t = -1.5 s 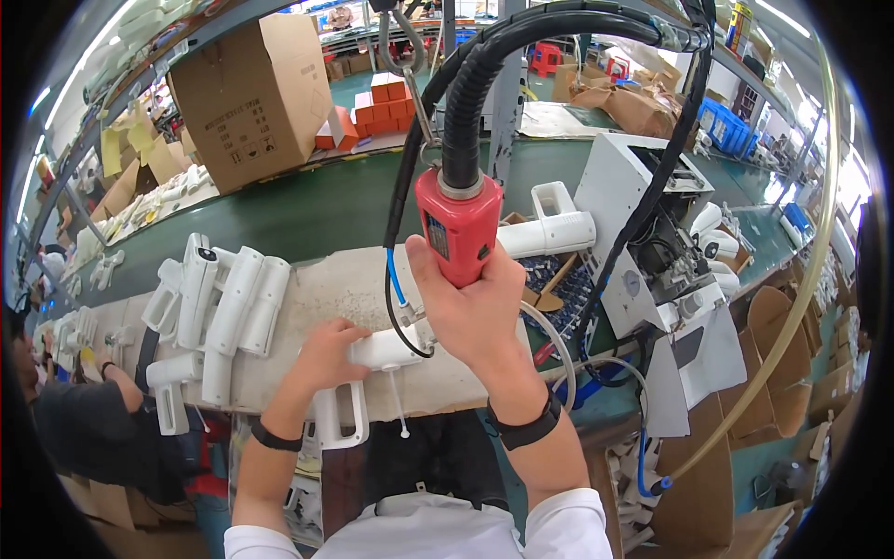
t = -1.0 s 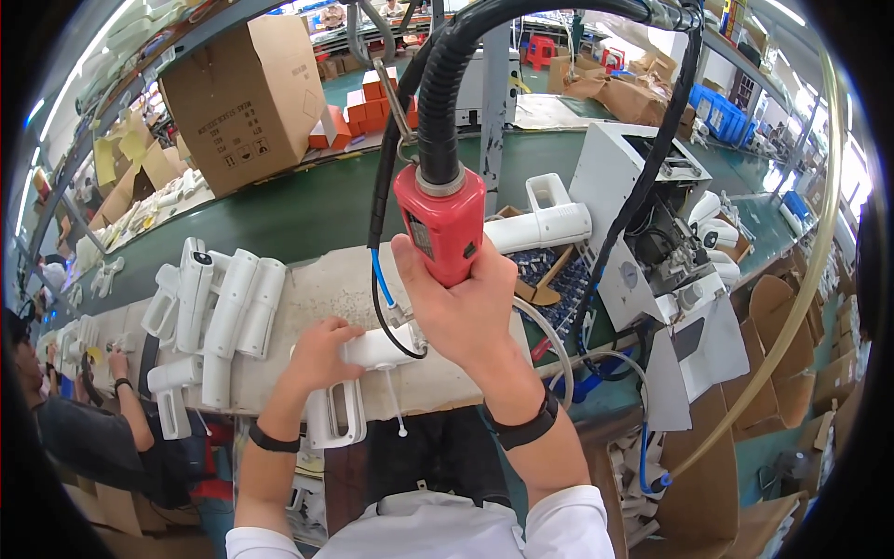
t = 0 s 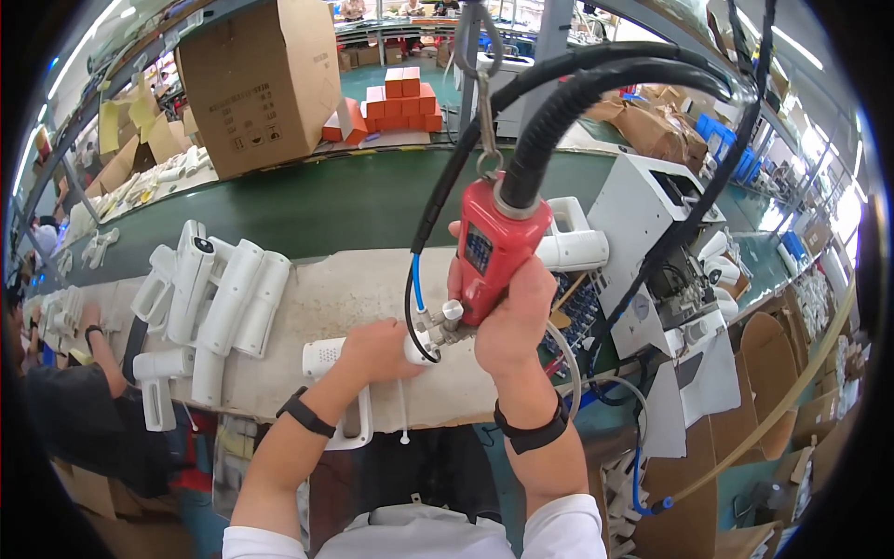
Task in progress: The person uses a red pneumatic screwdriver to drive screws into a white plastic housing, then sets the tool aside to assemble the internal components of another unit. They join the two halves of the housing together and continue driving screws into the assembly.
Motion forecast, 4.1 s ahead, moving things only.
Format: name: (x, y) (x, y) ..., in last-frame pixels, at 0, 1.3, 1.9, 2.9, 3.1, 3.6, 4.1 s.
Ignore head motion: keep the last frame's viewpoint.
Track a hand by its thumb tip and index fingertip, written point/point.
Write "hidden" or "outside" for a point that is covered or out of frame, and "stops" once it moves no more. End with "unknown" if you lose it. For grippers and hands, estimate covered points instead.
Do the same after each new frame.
red pneumatic screwdriver: (494, 252) (452, 230) (498, 240) (395, 213) (389, 211) (450, 208) (412, 252)
white gun-shaped plastic housing: (355, 372) (352, 370) (357, 367) (382, 366) (378, 367) (398, 346) (405, 342)
left hand: (421, 370)/(401, 341) (427, 367)/(408, 334) (423, 362)/(403, 335) (389, 388)/(365, 343) (388, 388)/(365, 340) (405, 366)/(383, 327) (399, 360)/(374, 314)
right hand: (527, 262)/(465, 227) (391, 233)/(407, 236) (417, 241)/(433, 248) (334, 225)/(354, 234) (331, 226)/(349, 242) (366, 218)/(388, 233) (361, 258)/(378, 262)

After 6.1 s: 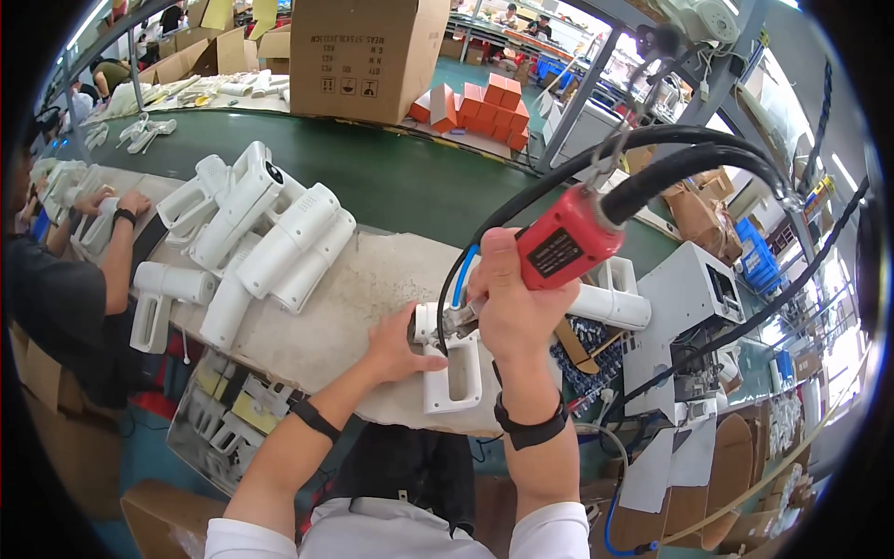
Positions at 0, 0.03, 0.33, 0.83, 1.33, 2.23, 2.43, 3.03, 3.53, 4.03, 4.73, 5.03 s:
red pneumatic screwdriver: (562, 245) (557, 246) (501, 259) (605, 284) (591, 285) (691, 272) (720, 260) (672, 286) (692, 309) (697, 325) (607, 280) (563, 278)
white gun-shaped plastic housing: (461, 340) (462, 340) (462, 343) (461, 297) (460, 297) (447, 319) (445, 424) hidden hidden hidden hidden hidden
white gun-shaped plastic housing: hidden hidden (400, 302) (400, 302) (400, 302) (400, 302) (400, 302) (400, 302) (431, 318) (403, 338) (402, 347) (403, 347)
left hand: (444, 365)/(416, 302) (443, 365)/(415, 302) (450, 373)/(423, 305) (443, 329)/(413, 277) (445, 330)/(418, 279) (423, 351)/(408, 302) (395, 450)/(406, 400) (474, 456)/(483, 424) (419, 410)/(420, 354) (458, 388)/(467, 350) (470, 391)/(457, 353) (469, 393)/(459, 351)
right hand: (491, 232)/(494, 243) (487, 232)/(491, 245) (451, 251)/(456, 268) (546, 268)/(546, 280) (520, 267)/(527, 281) (631, 238)/(616, 259) (690, 247)/(691, 234) (631, 275)/(634, 268) (654, 284)/(640, 289) (672, 290)/(654, 310) (561, 264)/(557, 271) (515, 262)/(522, 275)

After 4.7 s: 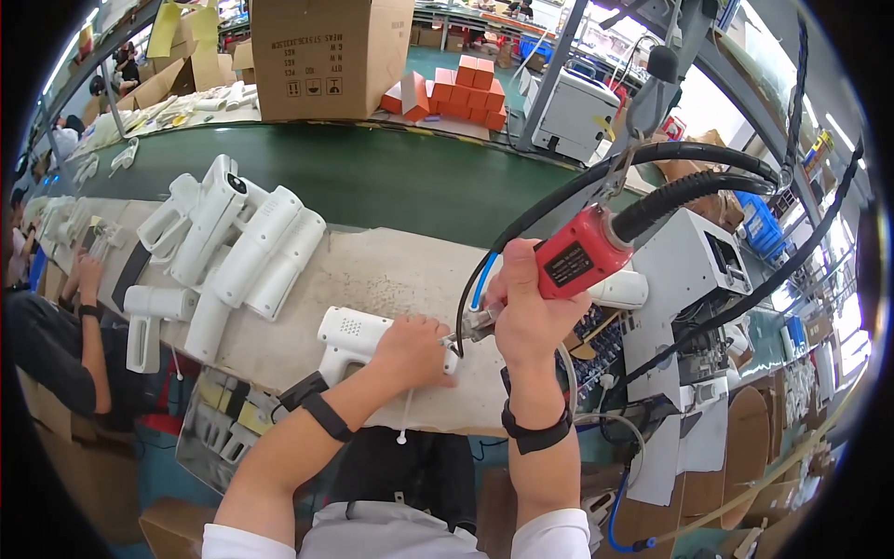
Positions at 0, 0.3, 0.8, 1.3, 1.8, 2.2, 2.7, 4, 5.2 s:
red pneumatic screwdriver: (574, 259) (528, 259) (572, 273) (572, 257) (508, 205) (514, 217) (490, 222) (580, 245) (559, 244)
white gun-shaped plastic housing: (372, 347) (374, 347) (373, 348) (378, 352) (411, 358) (420, 357) (429, 369) (424, 359) (433, 343)
left hand: (453, 386)/(437, 347) (452, 389)/(440, 345) (454, 381)/(439, 330) (375, 376)/(375, 317) (424, 388)/(404, 334) (428, 380)/(412, 328) (410, 339)/(426, 323) (435, 369)/(426, 306) (437, 369)/(424, 319)
right hand: (515, 244)/(517, 253) (470, 247)/(481, 261) (500, 257)/(506, 269) (495, 243)/(502, 253) (439, 201)/(451, 224) (449, 208)/(458, 232) (432, 224)/(451, 216) (487, 228)/(489, 238) (485, 232)/(489, 245)

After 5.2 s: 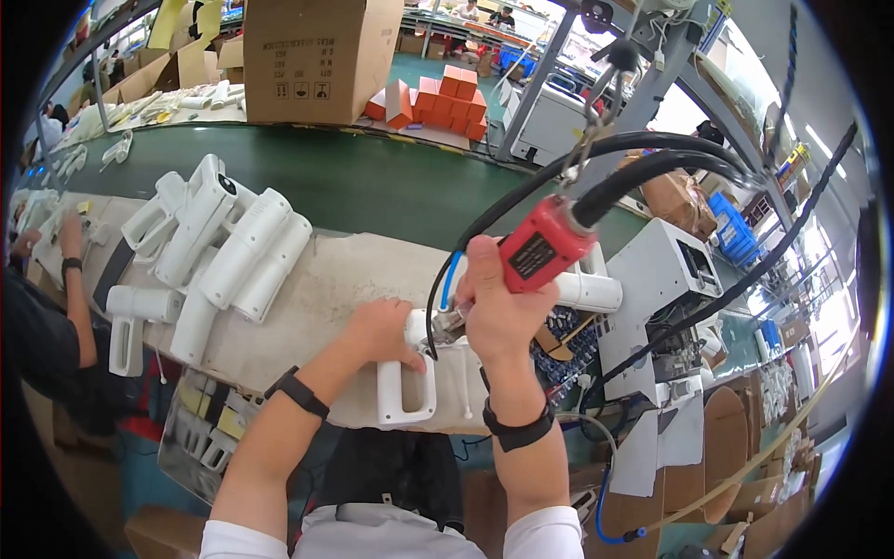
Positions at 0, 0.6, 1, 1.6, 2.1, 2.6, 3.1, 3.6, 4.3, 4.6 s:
red pneumatic screwdriver: (541, 250) (477, 211) (489, 203) (440, 213) (485, 225) (486, 239) (451, 255) (564, 272) (546, 267) (523, 254)
white gun-shaped plastic housing: (416, 345) (421, 356) (422, 350) (421, 352) (424, 346) (428, 346) (426, 351) (422, 328) (417, 297) (414, 296)
left hand: (419, 371)/(405, 323) (394, 362)/(386, 320) (404, 361)/(386, 329) (409, 370)/(389, 333) (413, 371)/(379, 309) (416, 370)/(385, 313) (420, 378)/(384, 316) unknown
right hand: (473, 239)/(476, 252) (409, 211)/(428, 202) (429, 190)/(431, 226) (389, 211)/(400, 233) (412, 219)/(419, 240) (411, 231)/(422, 250) (394, 254)/(412, 264) (500, 259)/(498, 267) (466, 259)/(466, 266) (446, 246)/(448, 263)

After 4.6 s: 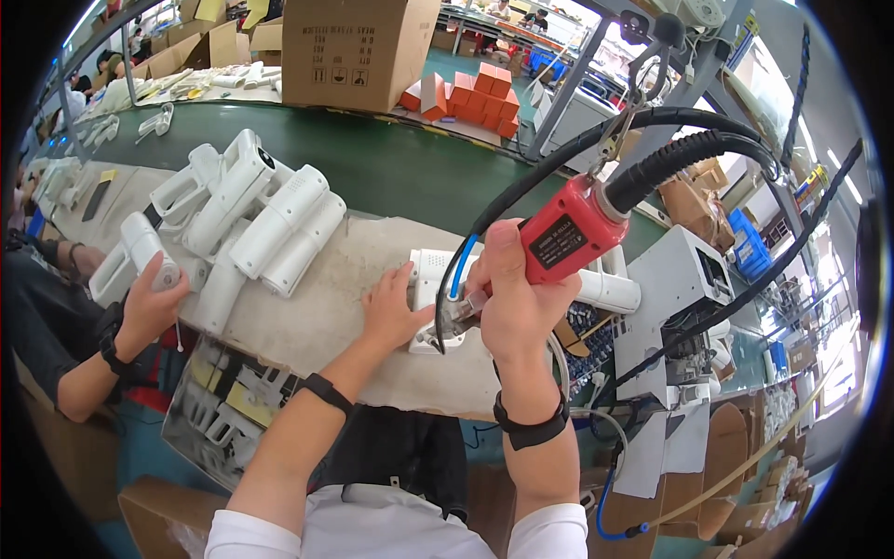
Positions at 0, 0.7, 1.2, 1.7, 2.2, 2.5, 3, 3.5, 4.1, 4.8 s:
red pneumatic screwdriver: (566, 238) (482, 252) (637, 195) (601, 205) (635, 268) (628, 273) (608, 266) (632, 262) (579, 247) (616, 262)
white gun-shaped plastic housing: (446, 281) (436, 290) (418, 382) (611, 531) hidden hidden hidden hidden hidden hidden
white gun-shaped plastic housing: (138, 252) (138, 252) (138, 252) (138, 252) (138, 252) (128, 260) (142, 245) (252, 312) (400, 328) (403, 329)
left hand: (432, 311)/(408, 265) (423, 309)/(408, 266) (350, 386)/(340, 314) (535, 498)/(546, 487) (345, 375)/(353, 336) (202, 265)/(189, 216) (168, 275)/(183, 243) (350, 341)/(361, 302) (449, 364)/(439, 333) (453, 353)/(441, 321)
right hand: (499, 224)/(495, 242) (431, 244)/(437, 262) (615, 200)/(617, 195) (583, 240)/(589, 228) (578, 244)/(572, 252) (583, 248)/(573, 264) (561, 243)/(557, 251) (587, 230)/(577, 253) (534, 232)/(532, 246) (565, 241)/(555, 251)

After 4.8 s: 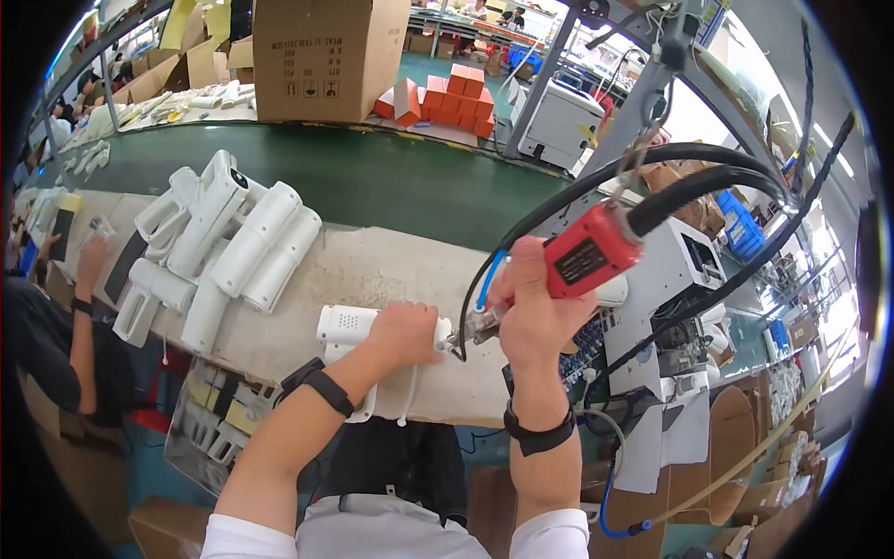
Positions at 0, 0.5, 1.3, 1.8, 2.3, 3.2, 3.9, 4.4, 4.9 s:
red pneumatic screwdriver: (585, 256) (523, 258) (469, 219) (525, 236) (547, 206) (480, 198) (446, 232) (454, 238) (559, 247)
white gun-shaped plastic housing: (369, 340) (369, 348) (405, 349) (419, 337) (415, 336) (417, 331) (417, 333) (420, 337) (404, 280)
left hand: (436, 359)/(423, 327) (380, 359)/(371, 305) (420, 380)/(395, 332) (430, 362)/(411, 314) (407, 356)/(393, 310) (412, 349)/(391, 307) (418, 361)/(396, 303) (421, 365)/(388, 301) (408, 313)/(375, 266)
right hand: (527, 239)/(520, 250) (474, 250)/(479, 262) (427, 212)/(437, 236) (457, 228)/(464, 250) (465, 195)/(466, 213) (410, 190)/(417, 213) (387, 230)/(400, 244) (400, 237)/(415, 253) (496, 230)/(494, 250)

